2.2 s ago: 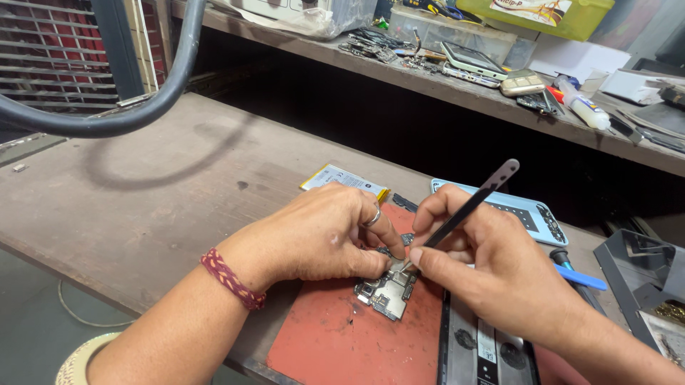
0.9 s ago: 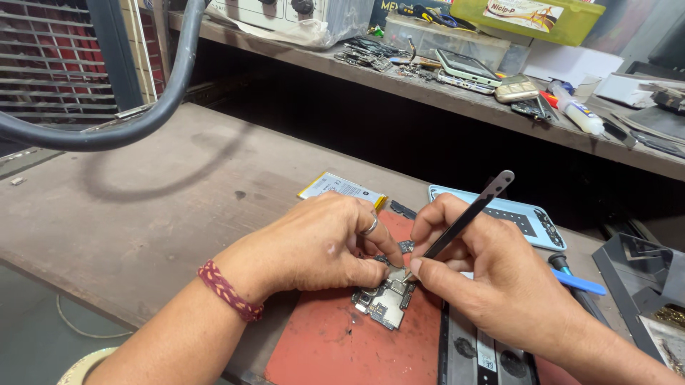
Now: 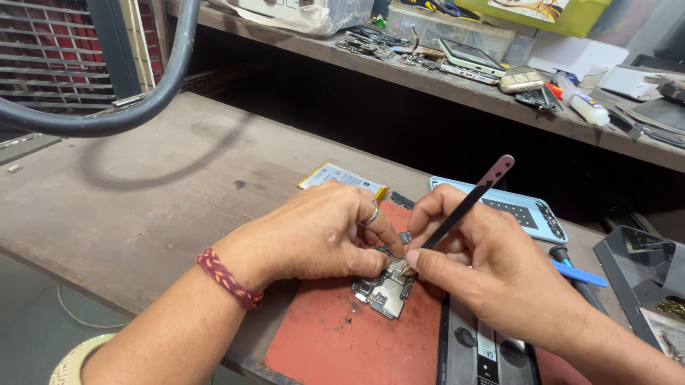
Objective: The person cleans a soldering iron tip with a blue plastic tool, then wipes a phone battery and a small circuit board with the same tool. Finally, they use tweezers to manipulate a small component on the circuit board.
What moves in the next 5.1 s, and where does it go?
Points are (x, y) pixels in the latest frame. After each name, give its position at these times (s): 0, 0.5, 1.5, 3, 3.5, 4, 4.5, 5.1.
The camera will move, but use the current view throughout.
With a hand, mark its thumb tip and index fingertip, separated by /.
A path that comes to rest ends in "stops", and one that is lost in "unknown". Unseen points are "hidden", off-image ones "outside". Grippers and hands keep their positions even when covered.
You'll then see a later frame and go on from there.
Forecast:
black metal tweezers: (455, 216) (456, 214) (468, 206) (457, 213) (456, 212) (453, 220) stops
left hand: (380, 268)/(396, 254) (383, 271)/(395, 254) (383, 273)/(396, 255) (388, 273)/(402, 261) (392, 278)/(404, 263) (391, 284)/(398, 263) (390, 284)/(399, 264) (389, 288)/(397, 270)
right hand: (411, 255)/(414, 237) (410, 254)/(412, 235) (424, 243)/(429, 226) (415, 253)/(422, 238) (415, 255)/(419, 238) (415, 265)/(416, 246) (416, 265)/(417, 243) (425, 265)/(423, 242)

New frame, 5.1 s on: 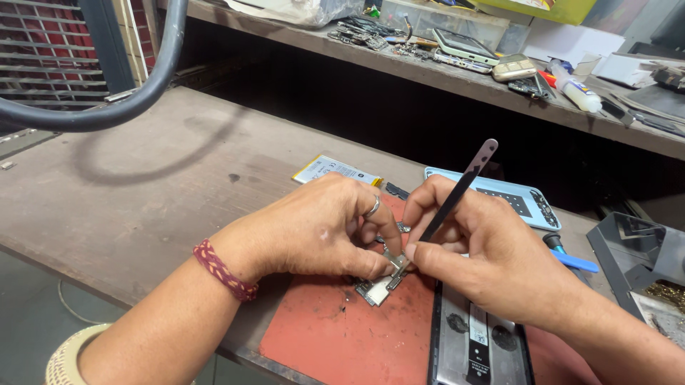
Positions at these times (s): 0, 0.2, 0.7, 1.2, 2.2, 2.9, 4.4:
black metal tweezers: (447, 205) (456, 203) (460, 201) (463, 199) (454, 208) (450, 212) (448, 213)
phone circuit board with silver shields: (381, 275) (383, 275) (383, 268) (382, 267) (389, 263) stops
left hand: (384, 277)/(393, 259) (381, 291)/(388, 270) (374, 301)/(399, 253) (355, 306)/(393, 237) (372, 301)/(391, 235) (376, 298)/(388, 233) (385, 296)/(391, 253)
right hand: (421, 254)/(418, 231) (415, 245)/(417, 221) (423, 249)/(423, 227) (423, 250)/(423, 229) (416, 257)/(412, 235) (418, 270)/(411, 245) (407, 274)/(402, 247)

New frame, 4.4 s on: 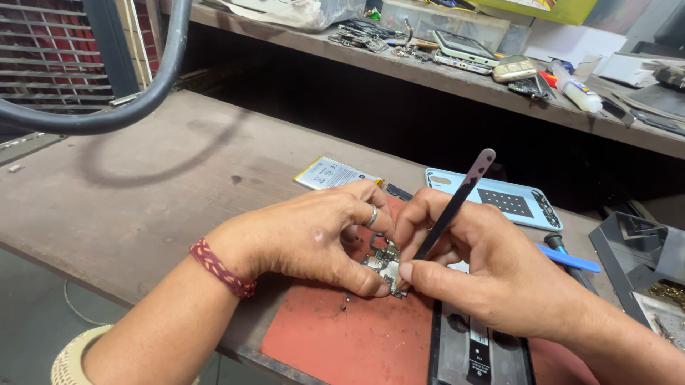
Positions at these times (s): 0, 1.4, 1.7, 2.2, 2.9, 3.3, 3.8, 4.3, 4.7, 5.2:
left hand: (384, 298)/(390, 256) (378, 299)/(391, 260) (378, 296)/(382, 262) (381, 300)/(390, 265) (379, 299)/(390, 266) (378, 301)/(383, 261) (383, 286)/(394, 258) (370, 290)/(384, 257) (369, 294)/(374, 264) (371, 295)/(389, 256)

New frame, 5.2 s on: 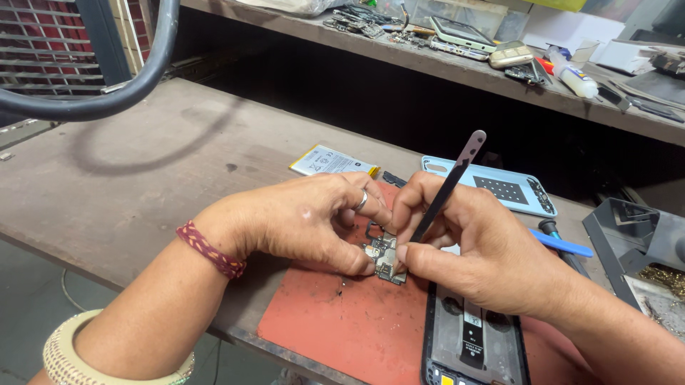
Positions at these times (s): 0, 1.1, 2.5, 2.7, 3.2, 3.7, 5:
left hand: (367, 279)/(386, 242) (370, 282)/(388, 240) (367, 279)/(383, 246) (367, 280)/(372, 254) (366, 278)/(370, 248) (369, 281)/(372, 253) (373, 274)/(383, 236)

